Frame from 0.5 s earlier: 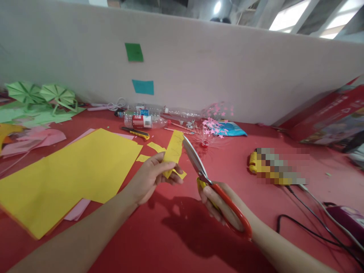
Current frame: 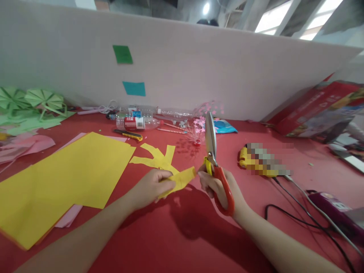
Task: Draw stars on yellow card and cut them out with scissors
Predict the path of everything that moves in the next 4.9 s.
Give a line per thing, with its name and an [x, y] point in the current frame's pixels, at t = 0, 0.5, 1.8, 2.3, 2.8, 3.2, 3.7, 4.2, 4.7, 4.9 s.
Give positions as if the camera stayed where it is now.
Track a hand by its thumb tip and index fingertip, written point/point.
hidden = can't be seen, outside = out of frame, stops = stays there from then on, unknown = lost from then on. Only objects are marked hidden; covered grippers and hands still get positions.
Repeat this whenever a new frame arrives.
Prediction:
red and yellow handled scissors: [214, 164] [200, 171] [200, 179] [192, 189] [200, 172] [198, 182] [190, 187] stops
yellow card strip with drawn stars: [178, 181] [179, 190] [149, 159] [131, 153] [166, 210] [140, 153] stops
left hand: [175, 183]/[167, 190] [175, 192]/[167, 199] [168, 166]/[167, 179] [147, 150]/[151, 161] [168, 186]/[179, 182] [153, 153]/[156, 160] [151, 152]/[154, 155] [154, 153]/[157, 162] stops
right hand: [197, 173]/[203, 181] [194, 185]/[200, 186] [188, 191]/[201, 198] [181, 201]/[199, 207] [193, 174]/[194, 192] [187, 191]/[197, 201] [181, 195]/[195, 207] stops

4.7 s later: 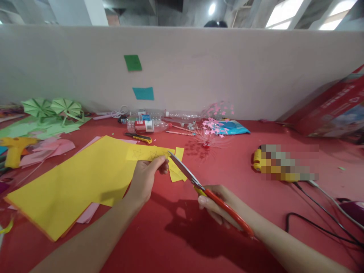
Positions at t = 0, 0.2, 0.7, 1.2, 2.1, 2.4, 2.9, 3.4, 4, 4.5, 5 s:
red and yellow handled scissors: [202, 189] [202, 190] [203, 191] [203, 190] [202, 189] [201, 192] [201, 194] [202, 194] [202, 192] [203, 192] [211, 180]
yellow card strip with drawn stars: [150, 153] [150, 153] [150, 148] [150, 148] [149, 156] [153, 167] [155, 168] [154, 167] [154, 168] [152, 165] [178, 182]
left hand: [164, 156]/[167, 165] [164, 157]/[167, 167] [162, 157]/[164, 166] [163, 157]/[164, 167] [161, 156]/[165, 166] [167, 158]/[172, 178] [169, 159]/[173, 178] [168, 159]/[173, 179] [169, 161]/[174, 179] [166, 159]/[172, 175] [188, 196]/[179, 210]
right hand: [192, 198]/[208, 211] [191, 196]/[207, 210] [191, 199]/[208, 211] [191, 198]/[209, 212] [193, 197]/[205, 211] [192, 198]/[200, 213] [192, 199]/[199, 215] [189, 197]/[201, 215] [190, 195]/[201, 213] [190, 196]/[204, 213] [196, 193]/[204, 200]

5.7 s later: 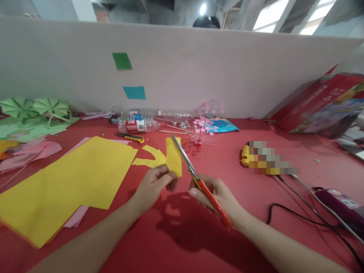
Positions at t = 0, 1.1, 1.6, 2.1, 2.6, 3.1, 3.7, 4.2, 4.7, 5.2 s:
red and yellow handled scissors: [197, 179] [194, 188] [194, 187] [193, 187] [193, 187] [193, 188] [191, 192] stops
yellow card strip with drawn stars: [173, 157] [149, 138] [151, 137] [152, 137] [152, 138] [143, 138] [143, 142] stops
left hand: [175, 174]/[175, 183] [154, 156]/[157, 166] [155, 155]/[157, 165] [154, 155]/[157, 165] [154, 155]/[156, 165] [153, 156]/[158, 168] [157, 157]/[161, 169] stops
right hand: [185, 191]/[197, 196] [183, 195]/[198, 207] [183, 195]/[201, 206] [183, 197]/[201, 205] [183, 197]/[200, 204] [182, 199]/[197, 207] [183, 199]/[192, 213] [183, 201]/[191, 213] [183, 199]/[192, 214] [179, 196]/[194, 212]

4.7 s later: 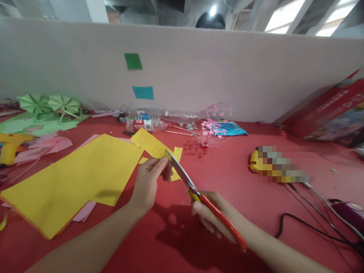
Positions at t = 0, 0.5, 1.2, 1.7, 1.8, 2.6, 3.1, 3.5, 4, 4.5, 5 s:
yellow card strip with drawn stars: [151, 144] [152, 143] [169, 137] [175, 141] [175, 142] [178, 143] [180, 146] [180, 145] [181, 148] [181, 151] [181, 151]
left hand: [166, 158]/[170, 169] [166, 159]/[170, 170] [157, 153]/[160, 160] [159, 154]/[162, 162] stops
right hand: [191, 202]/[198, 217] [188, 199]/[201, 216] [185, 200]/[202, 213] [187, 203]/[204, 212] stops

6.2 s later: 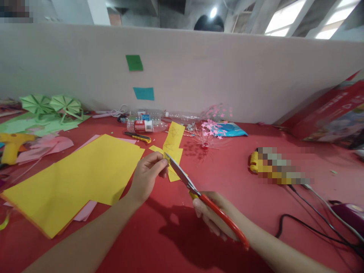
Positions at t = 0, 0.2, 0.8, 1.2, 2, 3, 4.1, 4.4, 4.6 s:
yellow card strip with drawn stars: [173, 140] [173, 141] [182, 147] [179, 150] [182, 166] [183, 166] [176, 166] stops
left hand: [165, 160]/[166, 172] [166, 160]/[165, 171] [162, 156]/[163, 164] [159, 156]/[161, 162] [164, 160]/[164, 166] [164, 160]/[163, 169] [163, 157]/[165, 164] stops

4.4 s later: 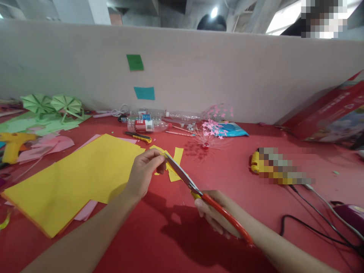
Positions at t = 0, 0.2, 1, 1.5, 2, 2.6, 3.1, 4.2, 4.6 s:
red and yellow handled scissors: [201, 195] [202, 194] [201, 194] [201, 194] [201, 195] [200, 194] [217, 169] [196, 180] [194, 175]
yellow card strip with drawn stars: [176, 167] [176, 167] [175, 168] [182, 161] [184, 160] [185, 162] [185, 173] [185, 185] [182, 176]
left hand: [163, 157]/[165, 164] [163, 157]/[165, 164] [161, 156]/[163, 164] [162, 157]/[166, 166] [166, 158]/[169, 168] [165, 158]/[169, 166] [173, 167]/[174, 177] [177, 173]/[169, 184] [179, 171]/[173, 181]
right hand: [187, 201]/[204, 216] [189, 201]/[205, 215] [189, 204]/[206, 215] [189, 203]/[202, 215] [191, 202]/[200, 216] [189, 200]/[201, 215] [206, 171]/[208, 187] [191, 186]/[203, 189] [191, 186]/[201, 190]

